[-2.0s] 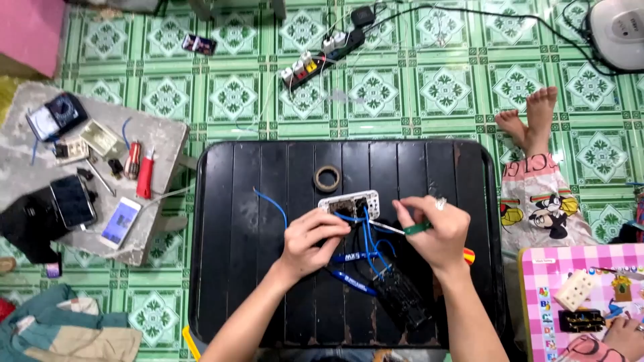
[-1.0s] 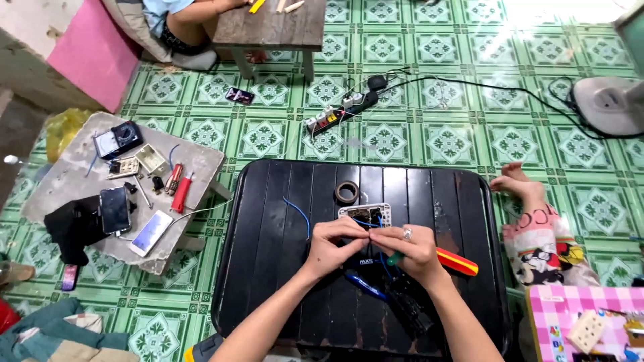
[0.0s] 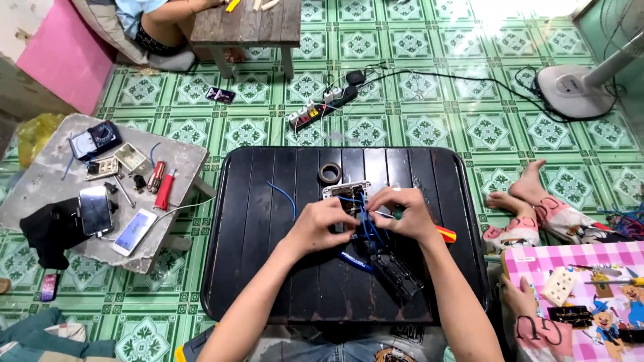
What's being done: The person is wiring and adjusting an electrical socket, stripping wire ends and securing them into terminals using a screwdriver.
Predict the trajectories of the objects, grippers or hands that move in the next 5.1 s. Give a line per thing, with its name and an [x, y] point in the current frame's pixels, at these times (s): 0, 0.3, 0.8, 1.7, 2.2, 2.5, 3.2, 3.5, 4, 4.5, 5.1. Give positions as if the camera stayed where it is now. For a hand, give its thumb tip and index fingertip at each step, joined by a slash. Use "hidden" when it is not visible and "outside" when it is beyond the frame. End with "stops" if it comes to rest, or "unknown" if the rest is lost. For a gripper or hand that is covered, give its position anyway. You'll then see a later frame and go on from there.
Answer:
green-handled screwdriver: [394, 215] [418, 198] [405, 203] [387, 216] [373, 217] [374, 217] [380, 213] [379, 212] [380, 212] [376, 218] [357, 227]
left hand: [352, 230]/[354, 225] [349, 216]/[349, 214] [340, 211]/[343, 184] [344, 202]/[345, 187] [350, 201]/[346, 191] [350, 200]/[351, 194] [342, 206]/[352, 209] [340, 208]/[353, 211] [345, 211]/[350, 211] [350, 207]/[348, 204] [348, 209]/[347, 192]
right hand: [368, 214]/[373, 213] [391, 183]/[389, 182] [384, 186]/[383, 185] [370, 196]/[366, 192] [355, 201]/[350, 199] [356, 199]/[352, 200] [366, 194]/[363, 195] [364, 195]/[362, 196] [364, 195]/[363, 196] [360, 198]/[356, 197] [356, 206]/[346, 204]

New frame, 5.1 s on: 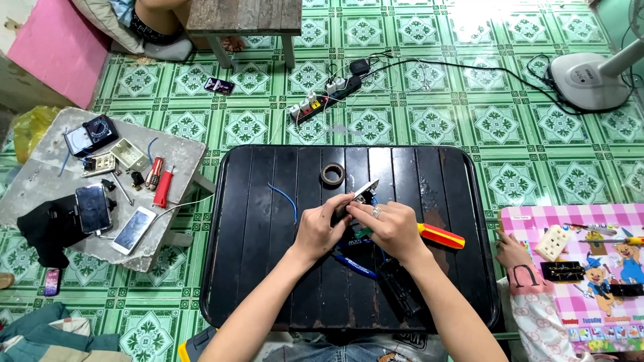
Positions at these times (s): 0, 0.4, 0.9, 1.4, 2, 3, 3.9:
white electrical socket with blue wires: [360, 195] [362, 194] [361, 194] [360, 192] [360, 193] [364, 189] [350, 185]
green-handled screwdriver: [362, 232] [363, 233] [385, 210] [376, 202] [374, 207] [368, 209] hidden
left hand: [353, 213]/[351, 196] [353, 213]/[351, 196] [355, 210]/[352, 206] [354, 211]/[351, 207] [352, 211]/[351, 208] [357, 209]/[357, 206] [332, 215]/[339, 195]
right hand: [361, 210]/[350, 208] [360, 211]/[350, 208] [373, 215]/[368, 207] [365, 204]/[367, 194] [364, 204]/[368, 199] [358, 206]/[361, 198] [350, 214]/[352, 202]

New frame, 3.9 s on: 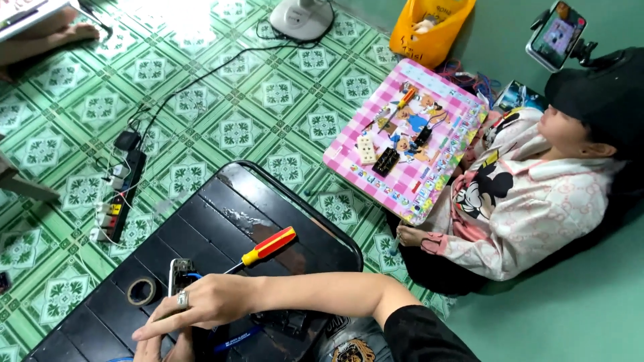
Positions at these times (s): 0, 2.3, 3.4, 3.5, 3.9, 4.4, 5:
white electrical socket with blue wires: [179, 282] [179, 306] [224, 241] [214, 244] [176, 268] stops
green-handled screwdriver: hidden hidden [234, 257] [222, 263] [176, 289] [173, 291] [197, 264]
left hand: [190, 320]/[174, 302] [232, 309]/[225, 298] [230, 260]/[222, 259] [221, 263]/[212, 262] [186, 284]/[179, 285] [185, 280]/[178, 284] [187, 280]/[178, 280]
right hand: [180, 324]/[145, 335] [205, 322]/[199, 330] [226, 261]/[232, 248] [218, 268]/[220, 257] [178, 291]/[167, 288] [173, 291]/[164, 293] [199, 265]/[198, 252]

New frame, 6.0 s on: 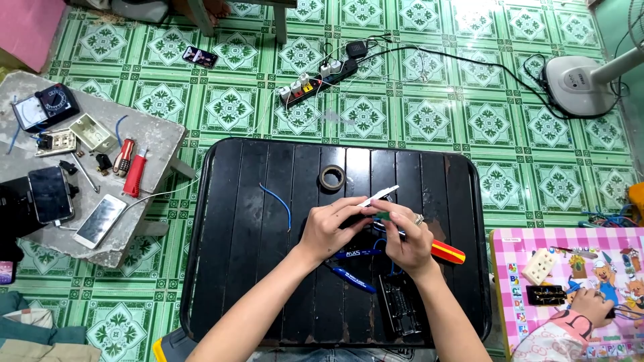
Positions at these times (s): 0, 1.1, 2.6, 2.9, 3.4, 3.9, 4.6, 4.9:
right hand: [382, 215]/[389, 211] [369, 216]/[371, 210] [369, 217]/[375, 212] [371, 215]/[371, 209] [370, 214]/[376, 204] [370, 216]/[369, 211] [373, 215]/[374, 206] [378, 213]/[372, 202]

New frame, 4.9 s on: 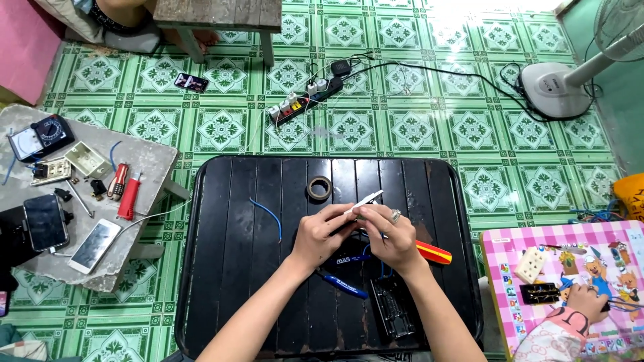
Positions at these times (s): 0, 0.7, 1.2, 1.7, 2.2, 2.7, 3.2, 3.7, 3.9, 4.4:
right hand: [362, 216]/[356, 206] [360, 218]/[351, 211] [357, 215]/[351, 209] [363, 217]/[369, 215] [362, 219]/[370, 218] [366, 219]/[371, 218] [366, 218]/[376, 205] [366, 219]/[364, 210] [360, 220]/[358, 210] [363, 219]/[357, 210]

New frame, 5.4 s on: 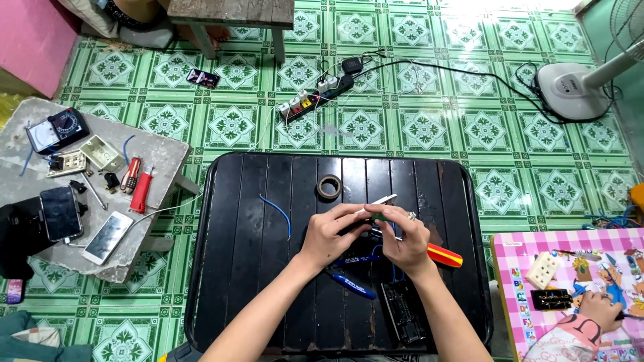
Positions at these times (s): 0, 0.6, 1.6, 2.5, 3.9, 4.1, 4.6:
right hand: [374, 214]/[381, 206] [373, 216]/[379, 208] [370, 220]/[369, 214] stops

